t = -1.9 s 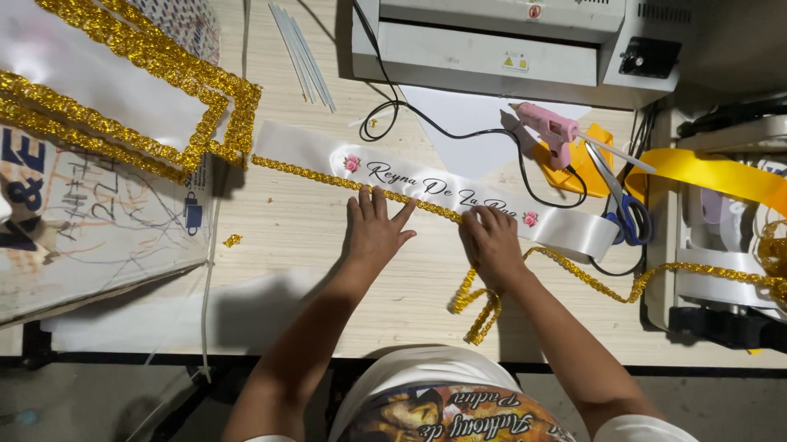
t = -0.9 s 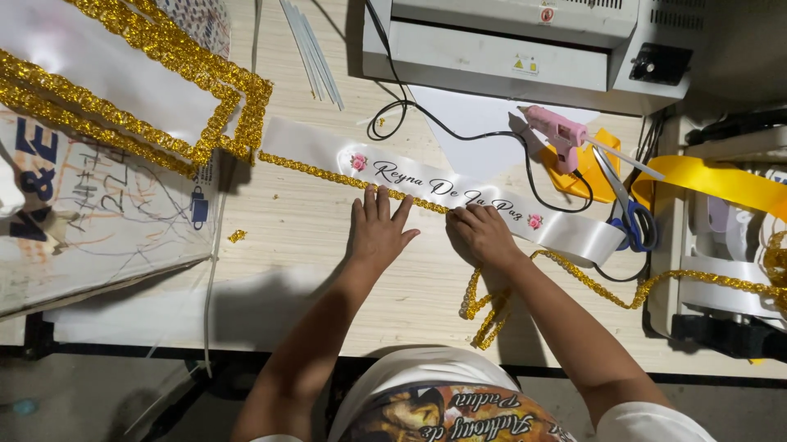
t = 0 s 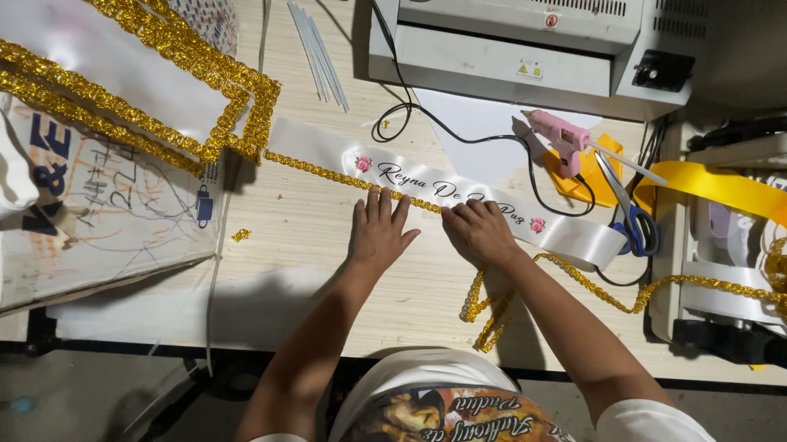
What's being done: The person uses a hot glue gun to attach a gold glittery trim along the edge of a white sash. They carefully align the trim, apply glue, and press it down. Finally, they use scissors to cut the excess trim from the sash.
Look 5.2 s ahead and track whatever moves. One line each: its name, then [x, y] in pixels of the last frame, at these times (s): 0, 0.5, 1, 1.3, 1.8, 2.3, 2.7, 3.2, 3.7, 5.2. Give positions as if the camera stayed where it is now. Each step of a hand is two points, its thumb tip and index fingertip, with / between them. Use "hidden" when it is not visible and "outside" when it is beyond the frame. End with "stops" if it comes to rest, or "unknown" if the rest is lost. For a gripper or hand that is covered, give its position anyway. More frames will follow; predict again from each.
long gold glitter trim: [489, 300] [477, 298] [478, 300] [477, 303] [492, 301] [492, 300] [495, 299] [496, 298] [535, 261] [502, 310]
left hand: [418, 230]/[405, 195] [417, 230]/[405, 195] [418, 230]/[404, 196] [416, 230]/[404, 196] [415, 229]/[404, 196] [400, 214]/[397, 197] [386, 213]/[381, 196] [417, 233]/[414, 215] [415, 235]/[410, 216] [410, 219]/[413, 197]
right hand: [459, 225]/[444, 206] [445, 221]/[441, 200] [428, 222]/[426, 203] [429, 220]/[427, 202] [456, 233]/[452, 212] [458, 231]/[455, 215] [468, 233]/[459, 214] [475, 226]/[464, 206] [406, 201]/[402, 174] [483, 241]/[485, 229]

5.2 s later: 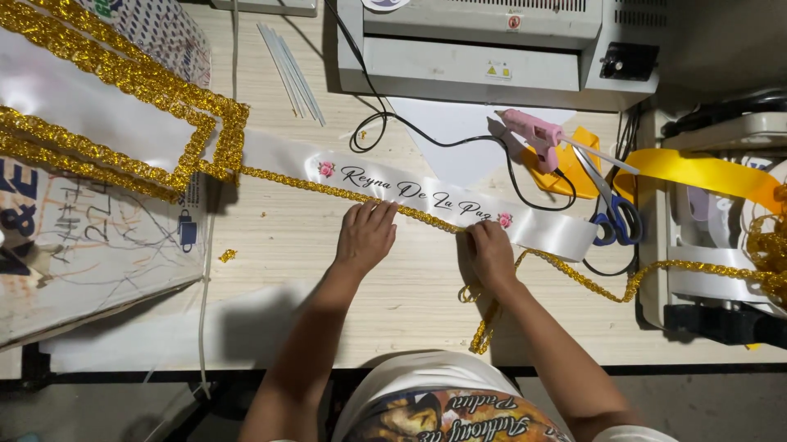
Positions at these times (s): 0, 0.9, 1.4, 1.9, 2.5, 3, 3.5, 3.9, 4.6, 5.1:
white printed satin sash: [418, 193] [416, 192] [397, 185] [401, 181] [405, 186] [412, 186] [411, 183] [377, 153] [366, 172] [360, 167]
long gold glitter trim: [492, 307] [497, 291] [505, 287] [510, 276] [514, 270] [518, 269] [518, 280] [512, 283] [478, 265] [468, 246]
left hand: [394, 225]/[394, 203] [415, 242]/[417, 210] [361, 207]/[357, 187] [376, 215]/[377, 192] [302, 207]/[294, 195] [294, 193]/[271, 189] [298, 184]/[291, 168] [262, 112]/[261, 102] [396, 208]/[397, 206] [318, 196]/[315, 193]
right hand: [468, 240]/[469, 228] [490, 241]/[477, 221] [493, 226]/[487, 218] [489, 205]/[485, 202] [502, 219]/[506, 212] [500, 229]/[505, 223] [490, 226]/[497, 209] [475, 220]/[474, 211] [393, 252]/[388, 241] [543, 258]/[550, 255]

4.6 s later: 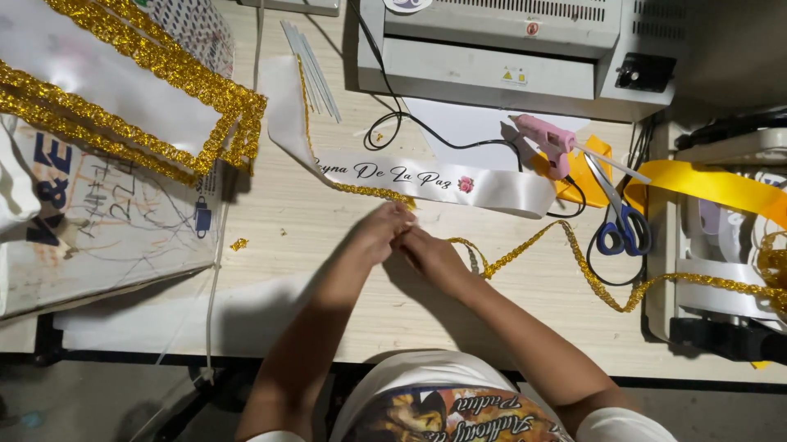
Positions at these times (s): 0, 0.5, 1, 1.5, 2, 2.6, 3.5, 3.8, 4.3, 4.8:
long gold glitter trim: [489, 270] [479, 251] [480, 316] [406, 316] [419, 280] [405, 286] [427, 296] [431, 296] [430, 316] [432, 312]
left hand: [409, 210]/[410, 208] [332, 195]/[329, 192] [344, 209]/[340, 201] [398, 203]/[371, 173] [389, 195]/[390, 188] [380, 192]/[380, 187] [385, 200]/[381, 193] [384, 200]/[379, 188] [381, 201]/[379, 190] [377, 199]/[383, 188]
right hand: [405, 254]/[401, 242] [553, 266]/[561, 263] [370, 333]/[362, 327] [404, 263]/[402, 258] [514, 195]/[509, 182] [414, 236]/[415, 221] [468, 215]/[469, 204] [485, 219]/[489, 204] [385, 193]/[382, 188] [393, 190]/[393, 188]

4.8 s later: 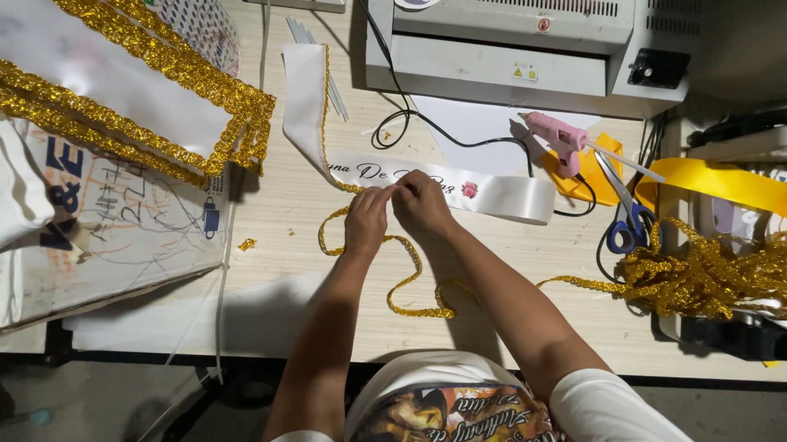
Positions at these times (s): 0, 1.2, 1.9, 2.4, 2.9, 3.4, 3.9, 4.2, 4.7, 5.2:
long gold glitter trim: [437, 312] [496, 262] [496, 262] [462, 294] [419, 311] [425, 304] [440, 285] [462, 270] [485, 257] [489, 229]
pink hot glue gun: [559, 136] [559, 136] [559, 136] [559, 136] [559, 136] [553, 129] [592, 109] [727, 66] [440, 174] [423, 175]
left hand: [383, 198]/[390, 187] [391, 202]/[391, 193] [392, 202]/[392, 195] [397, 207]/[393, 195] [404, 214]/[390, 191] [406, 218]/[389, 189] [399, 212]/[384, 189] [402, 215]/[384, 188] [384, 199]/[381, 187] [379, 196]/[379, 187]
right hand: [399, 188]/[399, 187] [516, 239]/[523, 233] [519, 236]/[528, 225] [398, 305]/[392, 298] [425, 253]/[425, 250] [561, 149]/[569, 148] [594, 132]/[605, 117] [691, 99]/[718, 74] [452, 187]/[453, 184] [432, 183]/[434, 180]

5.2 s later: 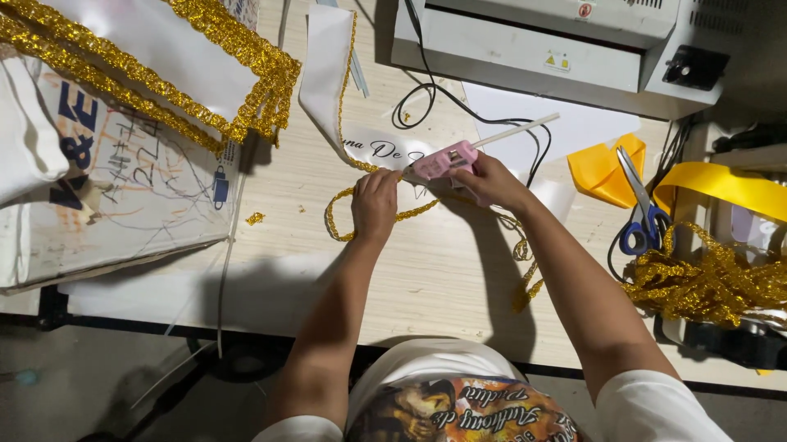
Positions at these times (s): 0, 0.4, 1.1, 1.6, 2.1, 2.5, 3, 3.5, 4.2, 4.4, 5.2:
long gold glitter trim: [507, 222] [503, 220] [516, 246] [517, 244] [520, 239] [525, 238] [528, 240] [531, 242] [536, 238] [537, 238] [545, 238]
pink hot glue gun: [445, 162] [437, 163] [435, 162] [441, 164] [459, 168] [470, 172] [481, 176] [492, 184] [609, 149] [600, 128] [600, 129]
left hand: [396, 181]/[397, 172] [397, 179]/[397, 171] [396, 179]/[396, 171] [397, 180]/[397, 172] [396, 179]/[396, 171] [396, 181]/[397, 172] [396, 180]/[396, 172] [398, 182]/[397, 172] [411, 201]/[403, 175] [415, 203]/[404, 175] [415, 211]/[404, 180]
right hand: [452, 172]/[453, 168] [445, 172]/[450, 170] [442, 171]/[450, 170] [449, 173]/[456, 176] [463, 176]/[473, 177] [475, 181]/[483, 183] [487, 186]/[490, 186] [494, 195]/[499, 185] [601, 165]/[602, 154] [591, 146]/[596, 134] [489, 211]/[482, 196]

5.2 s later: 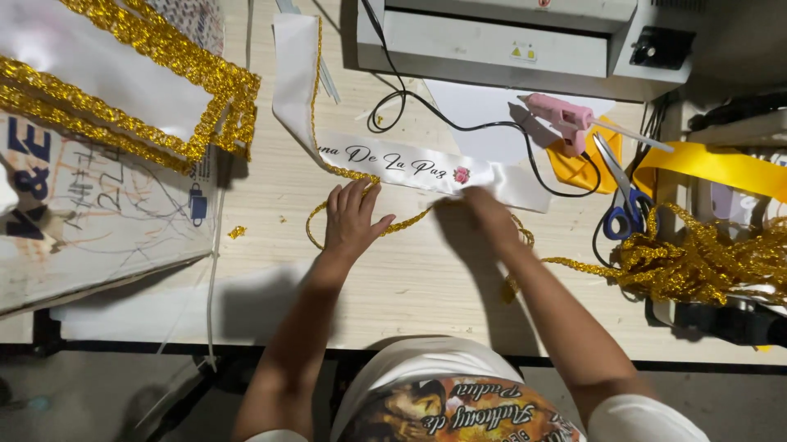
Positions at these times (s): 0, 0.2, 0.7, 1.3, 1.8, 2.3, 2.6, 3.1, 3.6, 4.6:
long gold glitter trim: [523, 233] [483, 205] [422, 266] [430, 267] [435, 260] [454, 220] [453, 224] stops
left hand: [392, 215]/[377, 186] [392, 223]/[375, 195] [331, 223]/[325, 207] [406, 237]/[403, 225] [383, 199]/[384, 184] [382, 199]/[384, 183] [382, 198]/[384, 182] [382, 198]/[384, 182] [381, 197]/[383, 182] [392, 203]/[395, 182]
right hand: [469, 209]/[461, 195] [414, 232]/[402, 218] [437, 251]/[431, 250] [404, 205]/[405, 219] [430, 209]/[430, 209] [458, 195]/[464, 201] [459, 193]/[465, 196] [457, 190]/[466, 195] [455, 190]/[465, 193] [462, 193]/[466, 187]

